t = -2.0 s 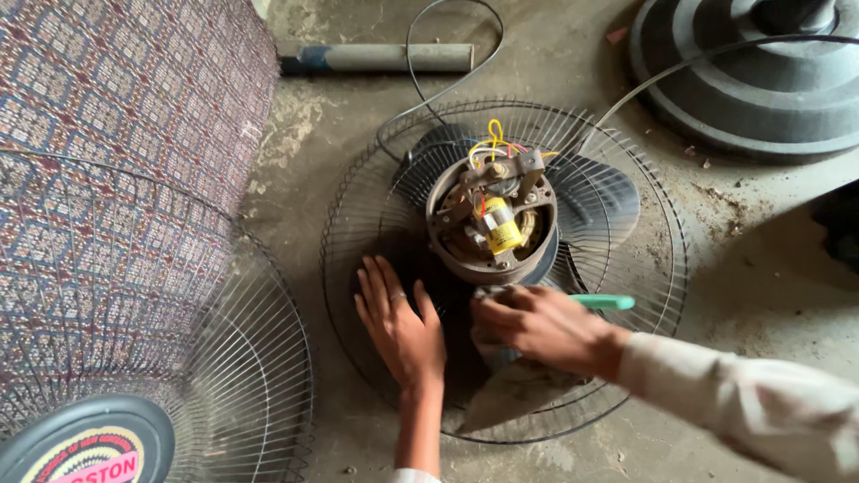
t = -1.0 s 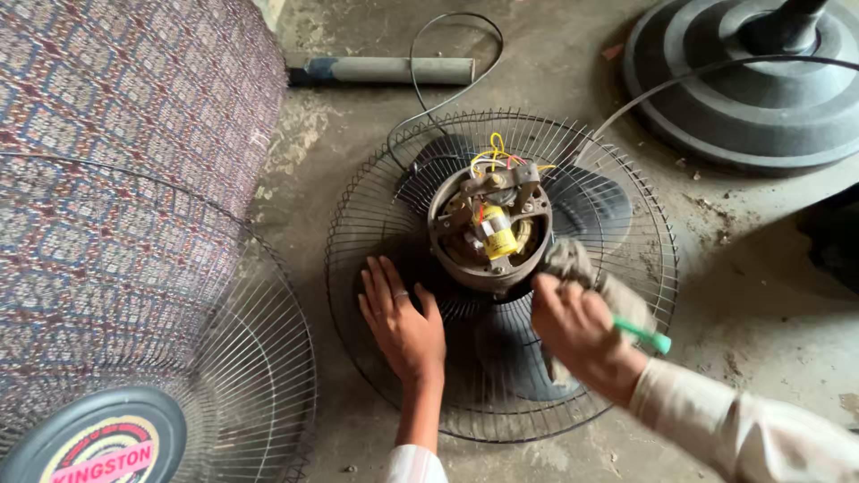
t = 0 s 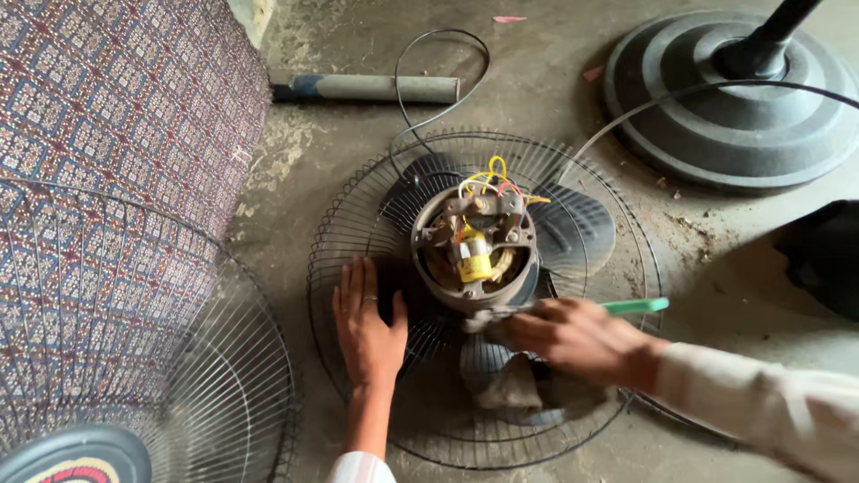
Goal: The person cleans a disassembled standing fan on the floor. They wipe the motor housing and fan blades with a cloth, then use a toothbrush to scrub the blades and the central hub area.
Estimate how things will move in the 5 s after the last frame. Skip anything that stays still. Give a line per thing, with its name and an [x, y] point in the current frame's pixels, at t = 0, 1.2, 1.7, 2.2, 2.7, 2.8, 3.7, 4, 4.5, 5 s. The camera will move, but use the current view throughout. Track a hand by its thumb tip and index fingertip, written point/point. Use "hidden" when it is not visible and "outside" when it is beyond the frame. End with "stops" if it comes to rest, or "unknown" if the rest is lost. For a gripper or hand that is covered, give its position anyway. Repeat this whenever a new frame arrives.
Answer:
grey-beige cloth: [517, 369] [566, 337] [557, 363] [571, 335] [573, 336] [588, 320] [571, 329] [594, 293] [601, 346] [658, 309]
green-handled knife: [617, 309] [679, 285] [667, 297] [613, 215] [680, 255] [707, 244] [701, 285] [720, 287] [778, 381] hidden
left hand: [396, 293]/[367, 258] [389, 288]/[367, 251] [387, 285]/[368, 247] [391, 283]/[372, 245] [387, 281]/[367, 244] [387, 284]/[367, 247] [384, 287]/[366, 251] [386, 295]/[361, 259] [386, 293]/[361, 262] [430, 310]/[420, 320]
right hand: [558, 347]/[505, 338] [603, 268]/[573, 254] [580, 320]/[537, 305] [532, 212]/[527, 201] [586, 286]/[561, 277] [597, 262]/[578, 243] [594, 294]/[571, 286] [630, 257]/[622, 228] [647, 354]/[637, 311] [692, 332]/[687, 263]

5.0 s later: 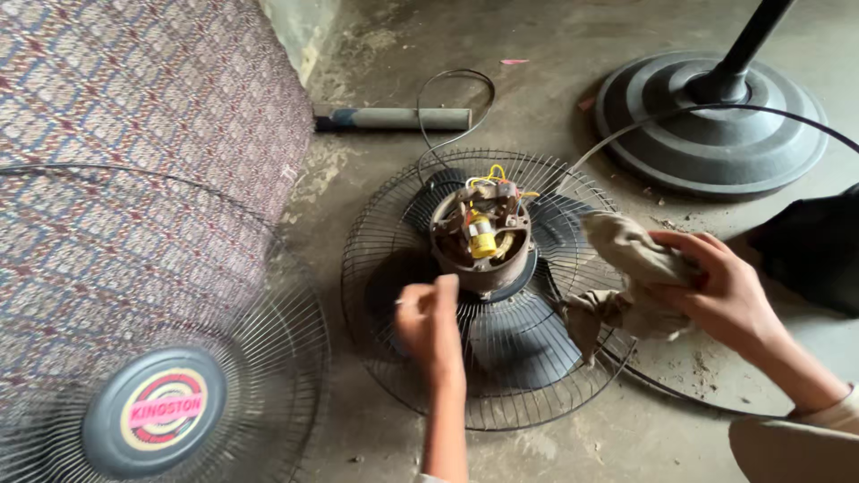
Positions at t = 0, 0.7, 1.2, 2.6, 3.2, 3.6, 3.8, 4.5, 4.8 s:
grey-beige cloth: [631, 275] [439, 251] [369, 314] [447, 261] [517, 297] [602, 328] [591, 317] [602, 299] [637, 346]
green-handled knife: hidden hidden [517, 222] [510, 234] [785, 324] [780, 338] stops
left hand: [448, 275]/[438, 287] [429, 236]/[437, 227] [348, 271]/[352, 269] [373, 249]/[395, 239] [494, 262]/[503, 267] [582, 301]/[589, 301] [569, 308]/[540, 288] [557, 336]/[553, 292] [569, 430]/[575, 364]
right hand: [657, 291]/[652, 238] [505, 275]/[464, 244] [520, 229]/[484, 196] [535, 236]/[510, 231] [793, 338]/[798, 320] [624, 314]/[600, 286] [611, 327]/[599, 282] [636, 341]/[625, 316] [663, 336]/[658, 307]

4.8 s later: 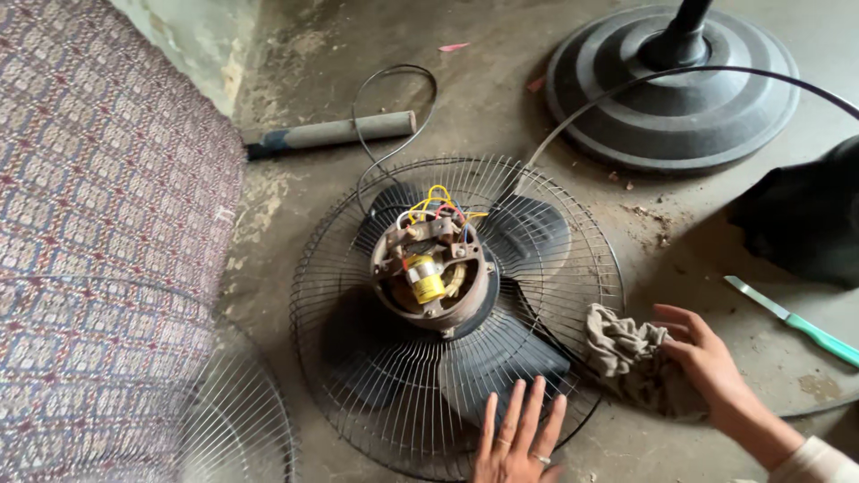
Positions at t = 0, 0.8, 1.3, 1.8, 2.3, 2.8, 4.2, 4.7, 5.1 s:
fan head with black blades, motor and rear grille: [448, 302] [453, 308] [419, 325] [335, 346] [327, 263] [282, 279] [537, 199] [515, 182] [499, 239]
grey-beige cloth: [634, 356] [661, 353] [682, 310] [544, 156] [333, 61] outside [844, 17] outside [248, 139]
front wire fan grille with Kingston badge: [161, 436] [161, 436] [161, 436] [161, 436] [161, 436] [161, 436] [99, 467] [144, 468] outside
left hand: [567, 468]/[559, 399] outside/[564, 434] outside/[492, 435] outside/[52, 412] [183, 186]/[98, 132] [60, 141]/[43, 84] [104, 373]/[0, 350] [157, 316]/[68, 270] [86, 347]/outside
right hand: [661, 341]/[652, 306] [682, 327]/[662, 337] [738, 267]/[694, 279] [660, 113]/[580, 51] outside outside outside outside [252, 123]/[257, 109]

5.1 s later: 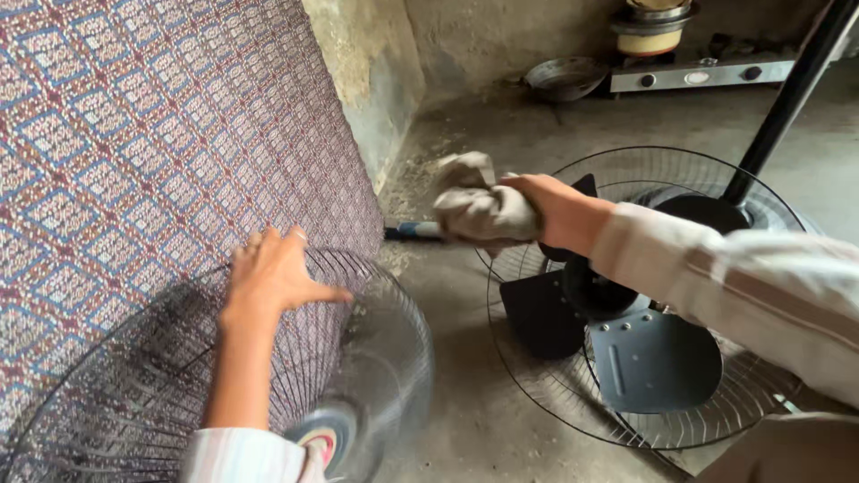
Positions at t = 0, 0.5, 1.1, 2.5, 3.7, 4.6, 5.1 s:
fan head with black blades, motor and rear grille: [623, 293] [607, 303] [608, 292] [614, 286] [630, 291] [597, 297] [603, 294]
grey-beige cloth: [481, 208] [482, 240] [507, 238] [718, 192] [741, 241] [845, 198] outside
front wire fan grille with Kingston badge: [302, 429] [306, 278] [336, 268] [356, 250] stops
left hand: [347, 302]/[297, 242] [251, 241]/[204, 261] [239, 229]/[212, 255] [523, 227]/[514, 189] [652, 345]/[674, 314] [715, 280]/[701, 282] [715, 332]/[726, 328]
right hand: [495, 201]/[485, 194] [493, 203]/[498, 213] [518, 203]/[523, 215] [730, 131]/[722, 137] [746, 171]/[735, 169] outside outside/[841, 224]

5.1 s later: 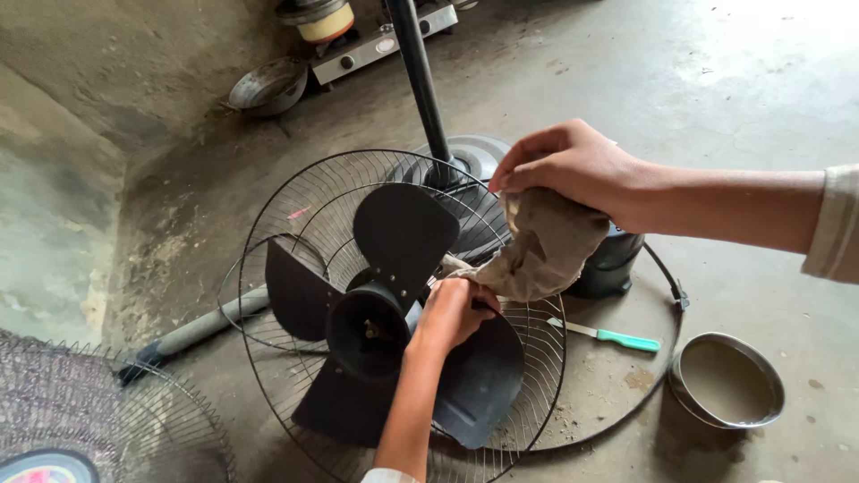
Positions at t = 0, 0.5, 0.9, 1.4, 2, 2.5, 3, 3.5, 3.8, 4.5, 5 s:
fan head with black blades, motor and rear grille: [389, 322] [389, 318] [381, 315] [382, 310] [385, 316] [382, 312] [374, 318] [372, 309] [372, 312] [377, 320] [374, 306]
grey-beige cloth: [544, 248] [546, 476] [538, 449] [560, 455] stops
green-handled knife: [604, 335] [604, 335] [604, 335] [605, 343] [575, 426] [530, 453] [522, 426] [518, 442] [522, 436] [527, 445] [521, 419]
left hand: [488, 314]/[495, 305] [481, 331]/[483, 323] [479, 319]/[481, 327] [473, 311]/[479, 322] [466, 360]/[463, 332] [468, 334]/[461, 314] [468, 319]/[453, 309] [452, 318]/[448, 321] [458, 322]/[451, 322] [381, 407]/[362, 412] [372, 398]/[392, 422]
right hand: [508, 188]/[494, 190] [520, 438]/[511, 446] [571, 456]/[562, 445] [586, 344]/[582, 322] [553, 394]/[554, 406] [516, 421]/[506, 433] [514, 399]/[502, 399] [506, 413]/[496, 417] [507, 414]/[495, 410] [507, 422]/[496, 419] [497, 394]/[486, 397]

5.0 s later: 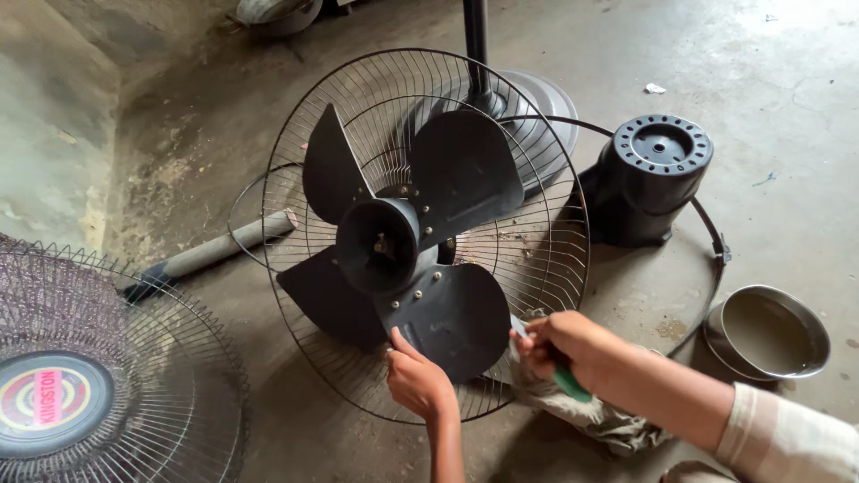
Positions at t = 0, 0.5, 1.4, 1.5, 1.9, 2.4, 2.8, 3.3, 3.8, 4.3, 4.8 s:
green-handled knife: [553, 362] [560, 350] [535, 359] [528, 341] [527, 369] [562, 366] [596, 351] [567, 388] [546, 384] [536, 403] [537, 407]
left hand: [397, 332]/[415, 359] [395, 332]/[406, 355] [371, 326]/[379, 338] [368, 325]/[370, 335] [363, 326]/[367, 334] [328, 323]/[312, 335] [428, 301]/[440, 307] [394, 316]/[394, 316] [373, 307]/[374, 312] [367, 302]/[373, 311] [369, 303]/[369, 306]
right hand: [528, 336]/[517, 339] [542, 336]/[525, 339] [513, 340]/[494, 339] [505, 318]/[487, 318] [508, 354]/[492, 353] [533, 326]/[510, 328] [578, 327]/[557, 318] [552, 360]/[535, 356] [533, 363]/[509, 360] [518, 385]/[502, 384] [522, 384]/[496, 377]

